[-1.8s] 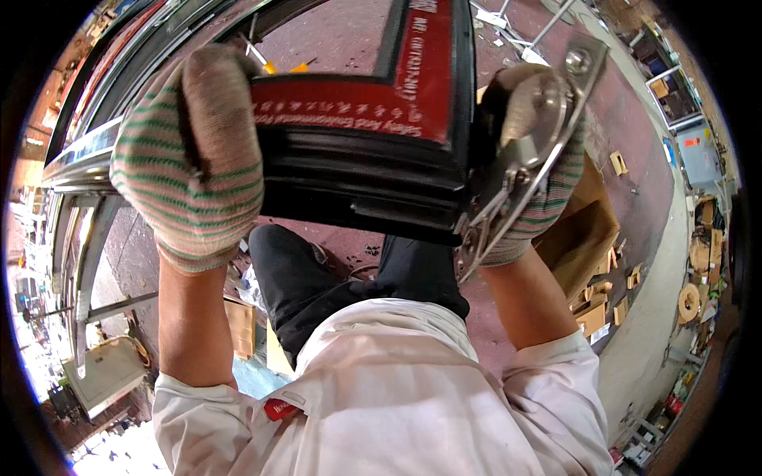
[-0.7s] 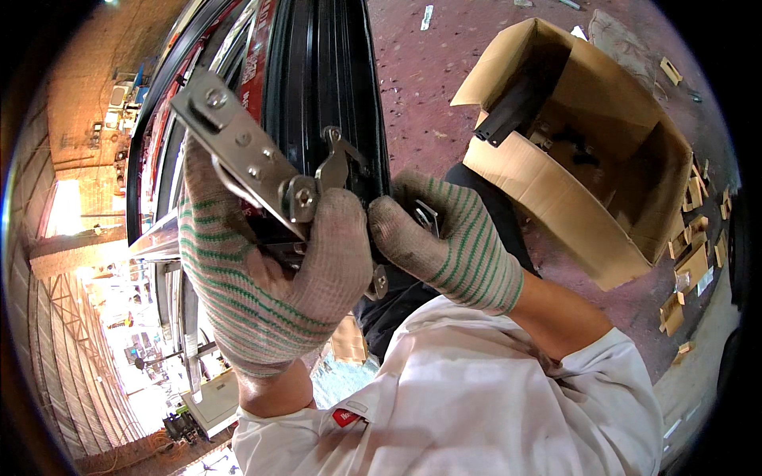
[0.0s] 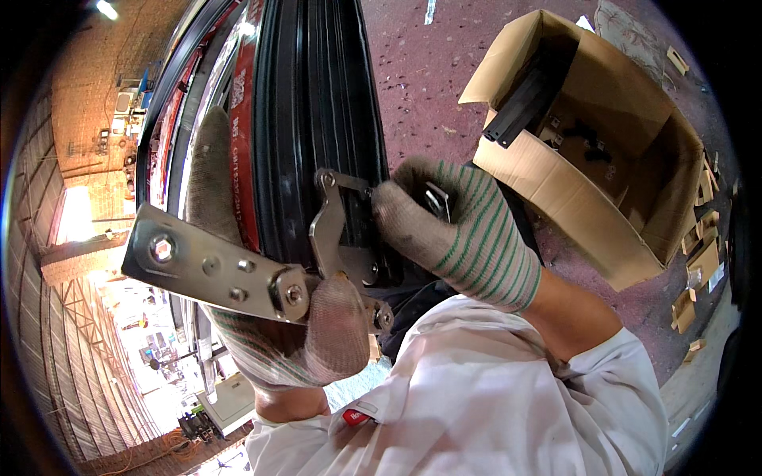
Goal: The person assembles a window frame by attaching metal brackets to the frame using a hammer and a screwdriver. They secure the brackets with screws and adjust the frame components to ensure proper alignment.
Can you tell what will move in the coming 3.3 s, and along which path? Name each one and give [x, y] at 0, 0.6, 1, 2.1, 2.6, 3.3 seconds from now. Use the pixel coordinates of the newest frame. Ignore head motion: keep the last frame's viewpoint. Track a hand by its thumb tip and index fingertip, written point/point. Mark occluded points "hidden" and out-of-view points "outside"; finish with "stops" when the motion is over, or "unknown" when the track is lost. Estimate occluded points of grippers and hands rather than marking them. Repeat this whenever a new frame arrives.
steel hinge bracket: [274, 280] [296, 278] [300, 273] [290, 261] [274, 263] [280, 263]
steel hinge bracket: [438, 200] [432, 156] [430, 135] [437, 222] [440, 237] [434, 228]
left hand: [245, 299]/[198, 273] [250, 298]/[204, 278] [256, 293]/[209, 274] [249, 285]/[201, 274] [242, 286]/[196, 277] [236, 281]/[190, 275]
right hand: [374, 198]/[382, 219] [376, 157]/[389, 184] [372, 140]/[377, 162] [379, 227]/[386, 249] [386, 255]/[384, 261] [383, 235]/[379, 248]

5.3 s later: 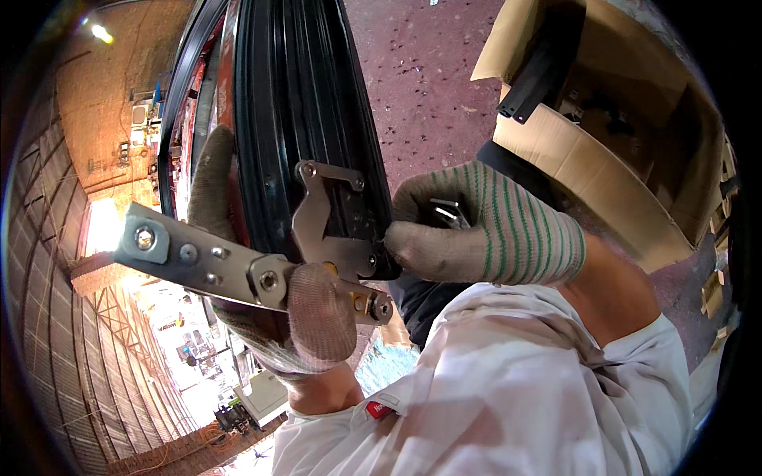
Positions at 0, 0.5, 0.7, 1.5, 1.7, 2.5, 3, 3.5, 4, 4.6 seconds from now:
steel hinge bracket: [262, 274] [272, 276] [271, 270] [261, 267] [262, 266] [247, 282] [300, 290] [322, 286] [294, 287] [302, 292]
steel hinge bracket: [448, 213] [443, 227] [443, 219] [445, 231] [471, 209] [437, 222] [447, 205] [455, 197] [459, 255] [421, 205]
left hand: [257, 271]/[203, 261] [262, 281]/[206, 269] [266, 277]/[207, 264] [267, 289]/[206, 272] [270, 285]/[205, 266] [272, 264]/[197, 235] [323, 293]/[235, 246] [346, 303]/[257, 249] [338, 305]/[250, 247] [343, 309]/[249, 241]
right hand: [385, 243]/[397, 255] [385, 249]/[397, 265] [378, 236]/[395, 260] [383, 247]/[389, 265] [405, 211]/[413, 251] [367, 239]/[395, 257] [389, 223]/[410, 231] [386, 207]/[408, 219] [389, 171]/[403, 210] [344, 216]/[357, 227]

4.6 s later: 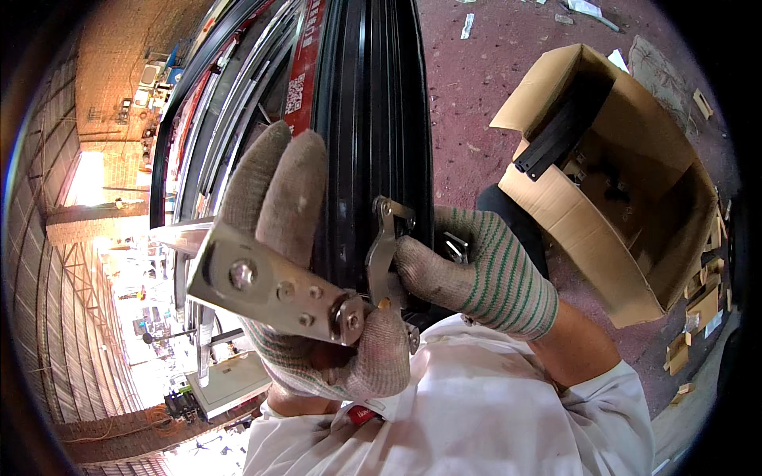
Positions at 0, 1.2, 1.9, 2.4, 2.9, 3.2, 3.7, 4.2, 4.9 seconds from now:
black window frame with red tape: [367, 125] [237, 134] [208, 192] [200, 258] [223, 189] [254, 193] [247, 210] [240, 216] [238, 212]
steel hinge bracket: [327, 307] [297, 301] [268, 307] [256, 301] [258, 299] [243, 312] [233, 318] stops
steel hinge bracket: [456, 248] [407, 331] hidden hidden [426, 274] [459, 275] [432, 299] [450, 214] [454, 179]
yellow T-handle screwdriver: hidden [203, 183] [308, 147] [338, 178] [385, 225] [336, 282] [318, 288] [280, 310] [284, 299]
left hand: [357, 327]/[286, 248] [310, 295]/[248, 173] [281, 309]/[224, 230] [264, 310]/[219, 238] [262, 271]/[231, 225] [277, 265]/[239, 214] [269, 314]/[235, 222] [273, 330]/[232, 215] [276, 329]/[234, 214]
right hand: [393, 245]/[385, 253] [351, 234]/[371, 276] [369, 147]/[376, 167] [383, 122]/[385, 133] [424, 203]/[415, 199] [414, 249]/[404, 232] [397, 265]/[374, 253] [403, 313]/[352, 295] [391, 274]/[355, 295]

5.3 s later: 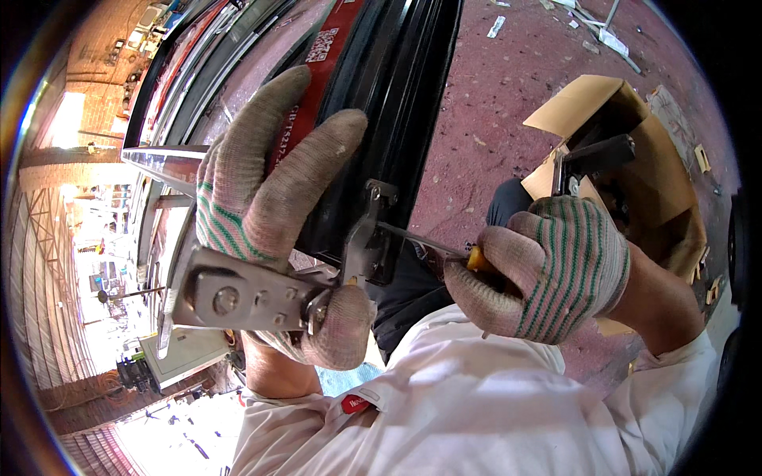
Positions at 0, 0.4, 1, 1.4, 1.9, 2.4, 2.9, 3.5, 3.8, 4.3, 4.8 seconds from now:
black window frame with red tape: [379, 101] [367, 106] [359, 100] [359, 101] [364, 104] [363, 111] [359, 124] [373, 131] [370, 136] [370, 138] [374, 122]
steel hinge bracket: [300, 297] [304, 307] [305, 299] [313, 301] [314, 291] [298, 290] [289, 284] [284, 286] [281, 288] [282, 290] [299, 270]
steel hinge bracket: [571, 169] [572, 180] [573, 202] [581, 222] [603, 208] [599, 209] [607, 221] [514, 310] [530, 314] [456, 359] [534, 288]
yellow T-handle screwdriver: [476, 258] [485, 260] [482, 262] [485, 262] [452, 246] [444, 246] [435, 243] [470, 261] [469, 263] [463, 266] [465, 259]
left hand: [390, 332]/[334, 116] [411, 217]/[356, 96] [404, 233]/[371, 122] [381, 184]/[358, 103] [383, 259]/[343, 124] [388, 285]/[346, 119] [365, 306]/[328, 118] [368, 284]/[326, 116] [367, 276]/[316, 115] [364, 281]/[327, 112] [347, 324]/[333, 113]
right hand: [487, 286]/[449, 275] [478, 328]/[453, 277] [480, 310]/[479, 283] [480, 312]/[471, 286] [496, 278]/[465, 245] [486, 281]/[455, 248] [471, 282]/[448, 243] [464, 294]/[463, 211] [476, 317]/[477, 203] [470, 262]/[440, 236] [473, 255]/[446, 242]

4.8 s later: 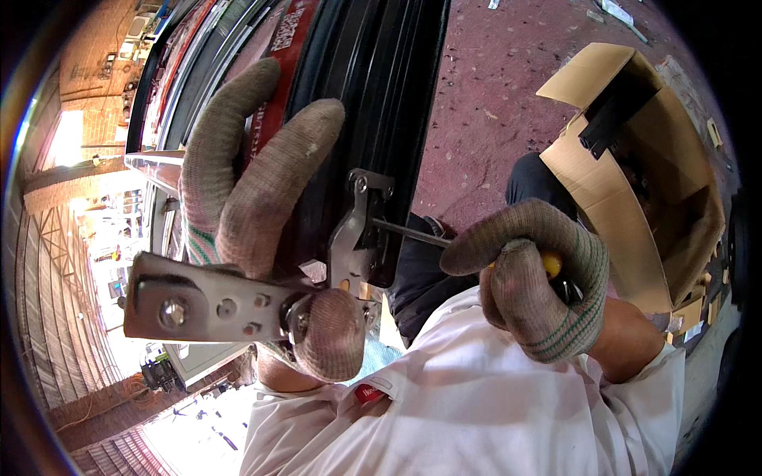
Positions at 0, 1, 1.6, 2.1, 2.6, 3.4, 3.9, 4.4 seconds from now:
black window frame with red tape: [357, 101] [334, 99] [343, 108] [336, 112] [335, 106] [329, 96] [303, 99] [249, 198]
steel hinge bracket: [280, 309] [263, 320] [266, 305] [265, 305] [258, 316] [279, 257] [282, 329] [295, 412]
steel hinge bracket: [569, 292] hidden [542, 306] [563, 171] [558, 132] [541, 159] [557, 167] [555, 176]
yellow T-handle screwdriver: [488, 258] [457, 267] [476, 268] [463, 255] [468, 258] [472, 270] [487, 266] [497, 253]
left hand: [348, 368]/[308, 97] [338, 362]/[287, 119] [345, 226]/[293, 132] [341, 250]/[283, 120] [330, 280]/[280, 106] [351, 216]/[327, 160] [335, 262]/[298, 207] [330, 448]/[328, 359]
right hand: [498, 253]/[465, 239] [478, 301]/[453, 291] [474, 315]/[458, 241] [480, 337]/[458, 286] [487, 320]/[467, 301] [476, 315]/[483, 302] [476, 310]/[483, 293] [493, 313]/[459, 288]

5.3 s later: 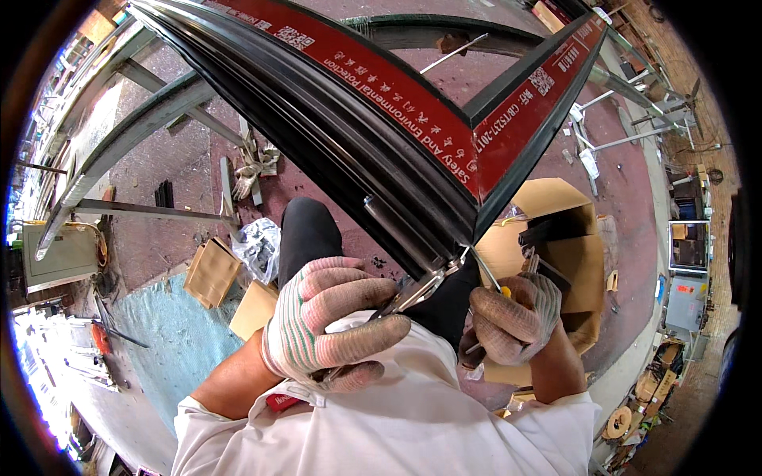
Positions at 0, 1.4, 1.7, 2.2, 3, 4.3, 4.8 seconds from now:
black window frame with red tape: [464, 173] [487, 171] [492, 164] [498, 169] [482, 164] [461, 132] [434, 123]
steel hinge bracket: [414, 292] [393, 307] [389, 304] [382, 310] [424, 293] [405, 293] [384, 260]
steel hinge bracket: [532, 264] [538, 310] [544, 326] [459, 340] [458, 356] hidden [554, 307]
yellow T-handle screwdriver: [504, 290] [504, 282] [510, 291] [514, 292] [505, 299] [455, 290] [449, 288]
left hand: [383, 361]/[405, 326] [439, 145]/[442, 76] [428, 170]/[448, 73] [431, 162]/[449, 65] [448, 106]/[438, 84] [389, 78]/[397, 56] [335, 72]/[358, 37]
right hand: [478, 322]/[479, 319] [509, 283]/[501, 264] [509, 286]/[502, 270] [533, 290]/[502, 270] [536, 272]/[485, 298] [543, 274]/[456, 282] [612, 274]/[575, 264]

